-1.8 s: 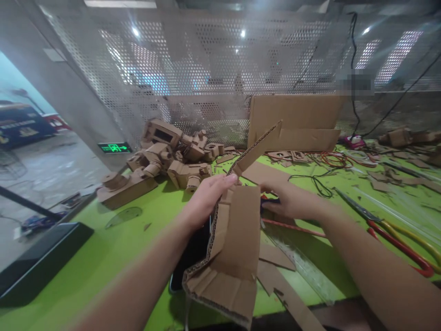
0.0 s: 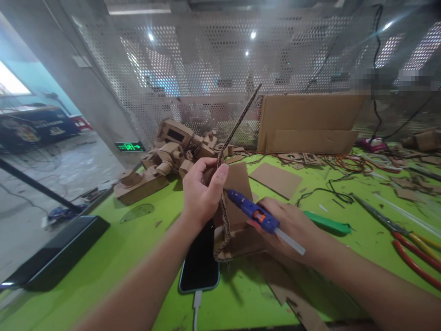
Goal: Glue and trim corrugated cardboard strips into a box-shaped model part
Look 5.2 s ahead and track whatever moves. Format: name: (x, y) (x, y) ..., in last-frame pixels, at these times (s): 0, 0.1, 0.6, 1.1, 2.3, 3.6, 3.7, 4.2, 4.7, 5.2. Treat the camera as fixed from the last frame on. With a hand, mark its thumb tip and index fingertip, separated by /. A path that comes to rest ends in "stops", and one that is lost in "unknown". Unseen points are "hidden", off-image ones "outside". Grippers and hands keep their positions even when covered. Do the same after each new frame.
folded corrugated cardboard box part: (234, 210) (234, 209) (233, 208) (231, 202) (233, 208) (236, 199) (238, 202) (259, 237) (260, 231) (249, 211)
blue hot glue gun: (255, 212) (255, 212) (259, 209) (263, 202) (255, 213) (268, 200) (268, 208) (292, 216) stops
left hand: (226, 165)/(224, 169) (226, 165)/(223, 169) (224, 164)/(220, 168) (219, 160)/(217, 164) (227, 166)/(222, 167) (215, 158)/(220, 165) (219, 160)/(224, 167) (256, 178)/(259, 193) (266, 194)/(262, 195) (242, 173)/(246, 171)
right hand: (252, 221)/(258, 220) (253, 221)/(259, 221) (259, 217)/(260, 216) (264, 212)/(265, 212) (257, 224)/(262, 223) (277, 214)/(275, 203) (279, 218)/(275, 208) (280, 174)/(278, 161) (290, 169)/(294, 164) (289, 178)/(293, 170)

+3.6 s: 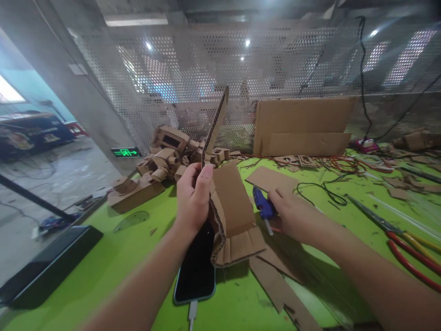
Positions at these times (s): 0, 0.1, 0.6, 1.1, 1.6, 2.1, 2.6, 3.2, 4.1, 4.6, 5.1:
folded corrugated cardboard box part: (231, 204) (233, 208) (253, 243) (255, 236) (244, 216) (244, 216) (244, 216) (245, 194) (249, 202) (231, 189) (211, 171)
blue hot glue gun: (264, 204) (264, 212) (285, 221) (285, 221) (285, 221) (285, 221) (285, 221) (285, 221) (271, 220) (267, 220) (283, 184)
left hand: (209, 164)/(215, 171) (213, 166)/(219, 172) (250, 183)/(254, 198) (260, 198)/(257, 200) (237, 178)/(241, 175) (235, 176)/(239, 176) (228, 171)/(240, 173) (258, 201)/(223, 170) (244, 189)/(226, 168) (216, 165)/(211, 158) (226, 175)/(188, 156)
right hand: (274, 218)/(271, 207) (275, 222)/(272, 212) (273, 178)/(272, 165) (283, 173)/(287, 168) (282, 182)/(286, 174) (283, 188)/(286, 181) (284, 188)/(288, 181) unknown

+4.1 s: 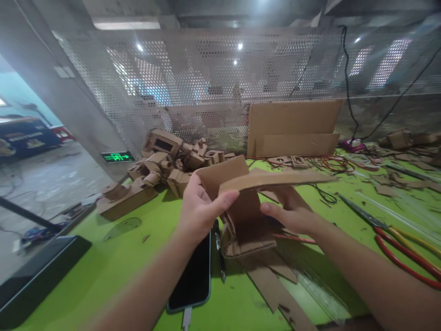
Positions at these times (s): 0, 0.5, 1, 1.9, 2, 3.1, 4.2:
folded corrugated cardboard box part: (243, 204) (224, 191) (204, 174) (228, 194) (228, 194) (227, 188) (229, 193)
blue hot glue gun: (265, 221) (261, 221) (275, 184) (268, 199) (268, 199) (276, 185) (268, 198)
left hand: (236, 192)/(219, 171) (208, 168)/(204, 162) (219, 178)/(180, 160) (246, 204)/(224, 176) (245, 203)/(224, 176) (245, 202)/(216, 174) (243, 203)/(216, 174)
right hand: (257, 205)/(251, 188) (266, 226)/(262, 221) (276, 194)/(270, 187) (257, 208)/(264, 209) (255, 208)/(265, 211) (266, 192)/(272, 200) (257, 205)/(269, 213)

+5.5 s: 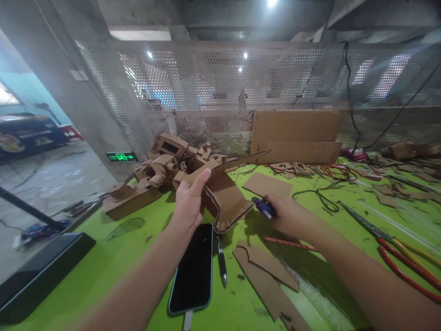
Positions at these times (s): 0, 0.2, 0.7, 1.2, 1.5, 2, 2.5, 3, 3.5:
folded corrugated cardboard box part: (225, 193) (227, 196) (235, 206) (237, 207) (242, 213) (243, 219) (244, 222) (249, 226) (250, 227)
blue hot glue gun: (265, 208) (264, 215) (274, 223) (274, 223) (274, 223) (274, 223) (274, 223) hidden hidden
left hand: (212, 170)/(208, 172) (216, 172)/(212, 173) (224, 177)/(226, 180) (225, 176)/(224, 180) (231, 180)/(223, 184) (236, 186)/(224, 180) (241, 189)/(225, 182) (244, 196)/(227, 185) (243, 196)/(227, 186)
right hand: (269, 215)/(265, 208) (268, 225)/(263, 210) (278, 178)/(274, 171) (265, 214)/(251, 189) (264, 208)/(252, 189) (259, 207)/(251, 192) (261, 203)/(253, 195) (262, 202)/(252, 199) (261, 203)/(251, 202)

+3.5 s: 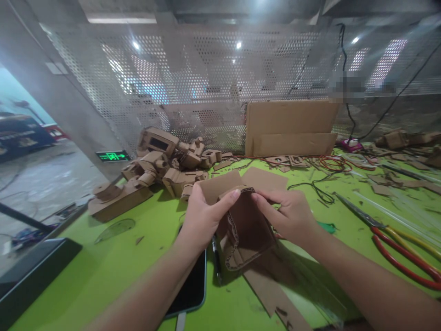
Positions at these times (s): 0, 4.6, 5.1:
scissors with red and yellow handles: (380, 228) (340, 208) (334, 206)
right hand: (255, 198)/(245, 197) (316, 213)/(327, 195) (320, 208)/(327, 201)

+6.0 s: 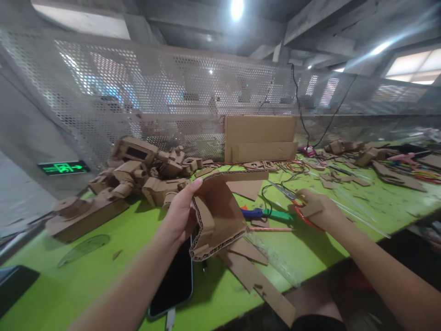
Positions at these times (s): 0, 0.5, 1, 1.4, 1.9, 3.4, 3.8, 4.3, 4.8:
folded corrugated cardboard box part: (217, 213) (225, 222) (223, 215) (227, 217) (221, 204) (226, 201) (226, 204) (227, 208) (225, 209)
left hand: (206, 180)/(213, 180) (217, 185)/(217, 179) (209, 185)/(200, 180) (212, 188)/(201, 182) (201, 181)/(188, 173) (215, 200)/(223, 191) (216, 202)/(224, 191) (216, 200)/(224, 189) (218, 200)/(218, 187)
right hand: (293, 204)/(297, 198) (282, 190)/(272, 187) (253, 218)/(241, 212) (247, 218)/(245, 211) (238, 206)/(243, 201) (248, 217)/(236, 191) (245, 221)/(232, 194) (245, 222)/(232, 196) (246, 221)/(231, 199)

